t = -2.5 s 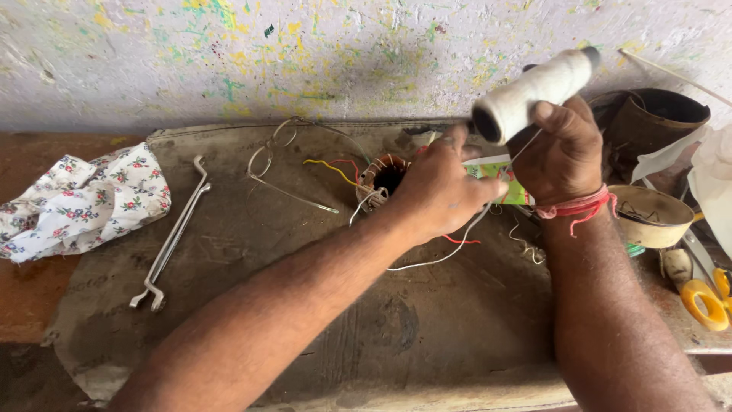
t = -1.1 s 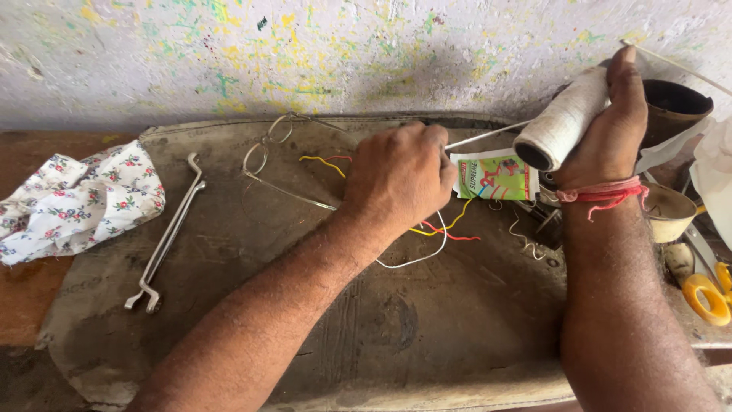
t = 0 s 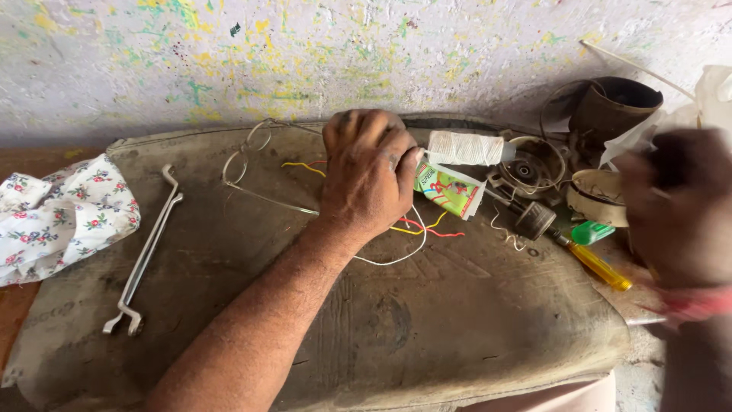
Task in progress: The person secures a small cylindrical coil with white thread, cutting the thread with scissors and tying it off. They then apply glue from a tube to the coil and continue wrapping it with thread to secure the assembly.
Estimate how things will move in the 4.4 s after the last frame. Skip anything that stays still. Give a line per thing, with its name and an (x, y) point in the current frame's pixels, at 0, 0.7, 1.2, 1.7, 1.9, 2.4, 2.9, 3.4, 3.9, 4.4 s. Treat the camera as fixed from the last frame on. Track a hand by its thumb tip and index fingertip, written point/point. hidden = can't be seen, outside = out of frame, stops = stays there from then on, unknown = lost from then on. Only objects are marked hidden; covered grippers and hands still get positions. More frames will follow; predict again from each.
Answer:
yellow-handled scissors: hidden (700, 257) (719, 224) (490, 249) (486, 205) (491, 206) (500, 206) (529, 186) (489, 207) (494, 207)
length of white thread: (424, 152) (440, 152) (443, 144) (445, 130) (424, 116) (386, 150) (487, 133) (512, 155) (480, 147) (480, 130)
left hand: (418, 152)/(408, 151) (418, 141)/(411, 141) (421, 132)/(412, 130) (422, 115)/(416, 109) (395, 101)/(392, 102) (375, 109)/(372, 106) (479, 151)/(464, 90) (492, 188)/(489, 190) (476, 130)/(467, 133) (476, 136)/(489, 118)
right hand: (606, 181)/(628, 176) (669, 282)/(688, 256) (710, 278)/(729, 216) (569, 293)/(479, 268) (553, 240)/(477, 239) (543, 248)/(486, 218) (552, 271)/(488, 209) (572, 249)/(513, 197) (549, 272)/(478, 200) (550, 282)/(486, 218)

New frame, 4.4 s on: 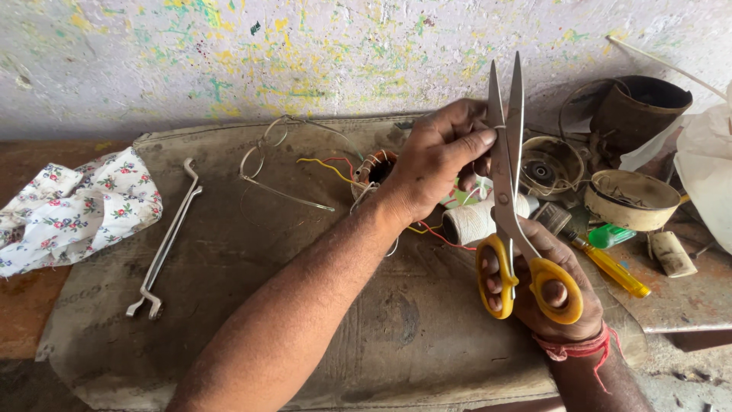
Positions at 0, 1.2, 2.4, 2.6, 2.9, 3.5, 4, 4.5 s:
white thread spool: (485, 220) (485, 220) (485, 220) (485, 220) (485, 220) (485, 220) (477, 223) (651, 112)
yellow-handled scissors: (504, 206) (497, 220) (523, 204) (569, 190) (607, 165) (529, 141) (524, 153) (524, 153)
length of white thread: (494, 128) (494, 135) (493, 136) (485, 127) (454, 150) (457, 154) (459, 151) (461, 103)
left hand: (490, 134)/(504, 116) (483, 138)/(479, 133) (486, 139)/(491, 134) (460, 135)/(474, 119) (459, 118)/(464, 106) (464, 119)/(468, 109) (465, 119)/(469, 108) (458, 108)/(463, 94)
right hand: (561, 284)/(498, 218) (573, 290)/(509, 219) (590, 276)/(525, 211) (586, 260)/(581, 190) (631, 206)/(635, 169) (560, 155)/(559, 152) (495, 244)/(474, 197) (676, 130)/(674, 89)

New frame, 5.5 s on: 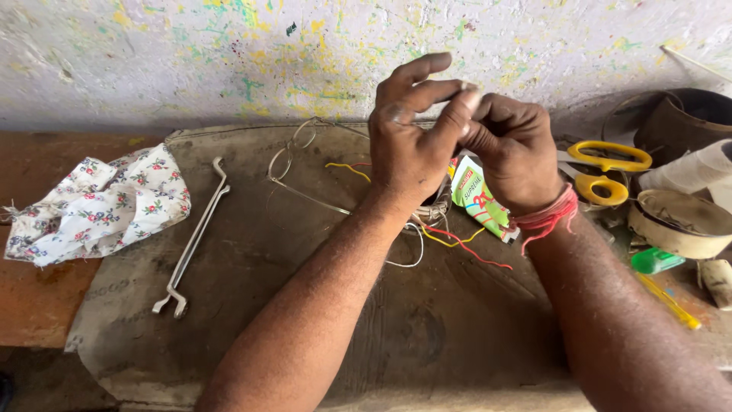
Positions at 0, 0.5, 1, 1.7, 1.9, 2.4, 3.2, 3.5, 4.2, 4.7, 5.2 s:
length of white thread: (467, 88) (477, 107) (460, 112) (459, 118) (460, 117) (452, 125) (412, 169) (415, 173) (423, 184) (411, 182) (409, 158)
thin copper wire needle: hidden hidden hidden hidden hidden hidden hidden (523, 122) (477, 128) (457, 136) (465, 132)
left hand: (471, 101)/(462, 91) (375, 48)/(378, 50) (271, 197)/(253, 192) (271, 195)/(260, 189) (262, 204)/(250, 191) (448, 136)/(455, 137) (403, 83)/(404, 90) (433, 101)/(433, 109) (419, 117)/(429, 109) (422, 126)/(395, 54) (414, 120)/(404, 78)
right hand: (457, 121)/(454, 121) (485, 116)/(475, 121) (471, 125)/(464, 131) (468, 131)/(462, 137) (470, 131)/(464, 136) (460, 138)/(465, 132) (530, 110)/(560, 79) (438, 147)/(443, 128) (475, 134)/(482, 146) (461, 141)/(468, 147) (478, 133)/(486, 142)

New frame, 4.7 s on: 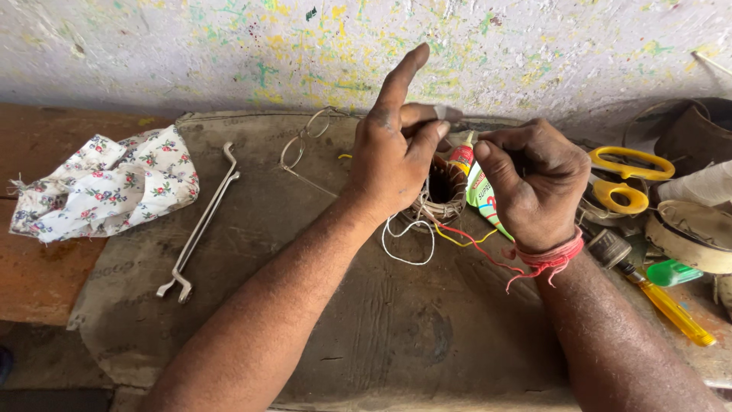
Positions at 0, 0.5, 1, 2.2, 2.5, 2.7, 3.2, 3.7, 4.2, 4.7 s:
length of white thread: (428, 183) (426, 158) (478, 149) (419, 165) (454, 117) (458, 121) (455, 117) (432, 157) (447, 157) (447, 158)
thin copper wire needle: (478, 137) (487, 134) (485, 141) (460, 154) (464, 151) (466, 149) (473, 144) (481, 138) (473, 137) (472, 137)
left hand: (442, 126)/(420, 49) (434, 119)/(426, 75) (473, 148)/(466, 134) (438, 117)/(438, 119) (446, 124)/(441, 126) (451, 127)/(444, 127) (449, 123)/(442, 126) (446, 123)/(448, 123) (450, 129)/(455, 129) (452, 130)/(457, 132)
right hand: (482, 143)/(489, 150) (500, 136)/(509, 145) (497, 137)/(514, 149) (466, 158)/(477, 156) (465, 157)/(471, 147) (463, 156)/(471, 149) (469, 152)/(473, 150) (495, 145)/(503, 149) (482, 144)/(497, 150) (478, 148)/(492, 148)

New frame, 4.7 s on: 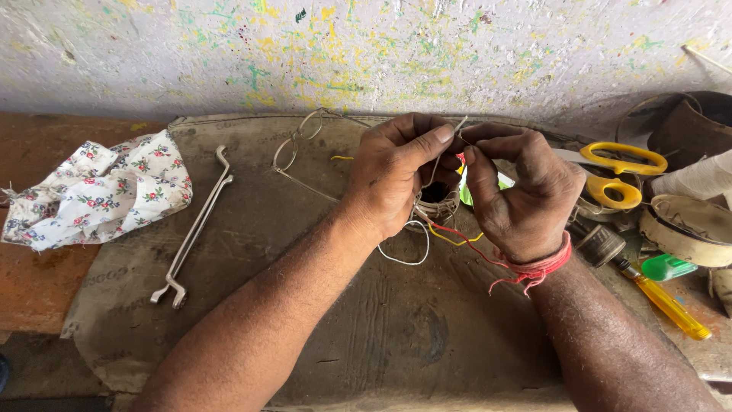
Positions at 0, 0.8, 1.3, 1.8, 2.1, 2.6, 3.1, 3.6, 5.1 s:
length of white thread: (438, 158) (438, 168) (463, 131) (462, 138) (464, 136) (464, 140) (445, 173) (443, 174) (452, 173)
left hand: (442, 130)/(448, 132) (449, 140)/(451, 131) (450, 143)/(453, 132) (451, 147)/(448, 114) (452, 148)/(446, 104) (454, 145)/(448, 106) (452, 148)/(441, 92) (449, 142)/(444, 96) (451, 151)/(445, 89)

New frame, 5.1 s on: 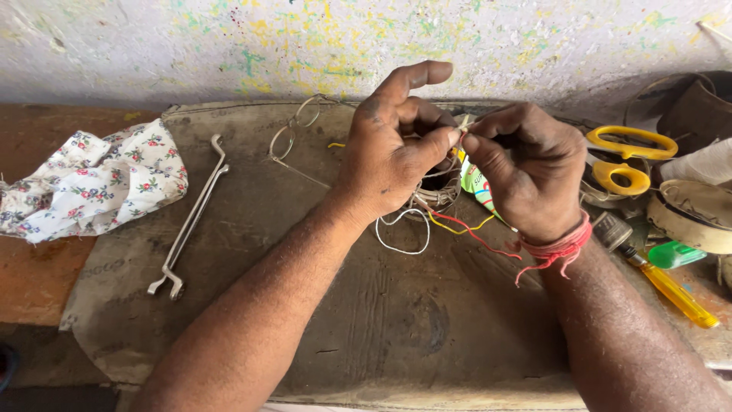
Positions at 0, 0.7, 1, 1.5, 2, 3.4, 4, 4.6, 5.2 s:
length of white thread: (453, 158) (446, 161) (451, 159) (442, 154) (433, 152) (448, 198) (440, 134) (458, 174) (453, 169)
thin copper wire needle: (467, 129) hidden hidden hidden hidden (512, 110) (501, 109) (490, 109) (478, 115)
left hand: (451, 135)/(445, 69) (443, 133)/(446, 67) (448, 136)/(444, 65) (446, 126)/(419, 45) (439, 116)/(397, 32) (470, 167)/(461, 68) (439, 119)/(431, 80) (451, 154)/(457, 154) (455, 133)/(455, 130)
right hand: (467, 140)/(478, 141) (460, 144)/(470, 144) (463, 145)/(475, 141) (460, 145)/(473, 145) (452, 155)/(467, 137) (534, 81)/(533, 100) (458, 152)/(461, 144) (475, 138)/(484, 140) (473, 138)/(481, 145)

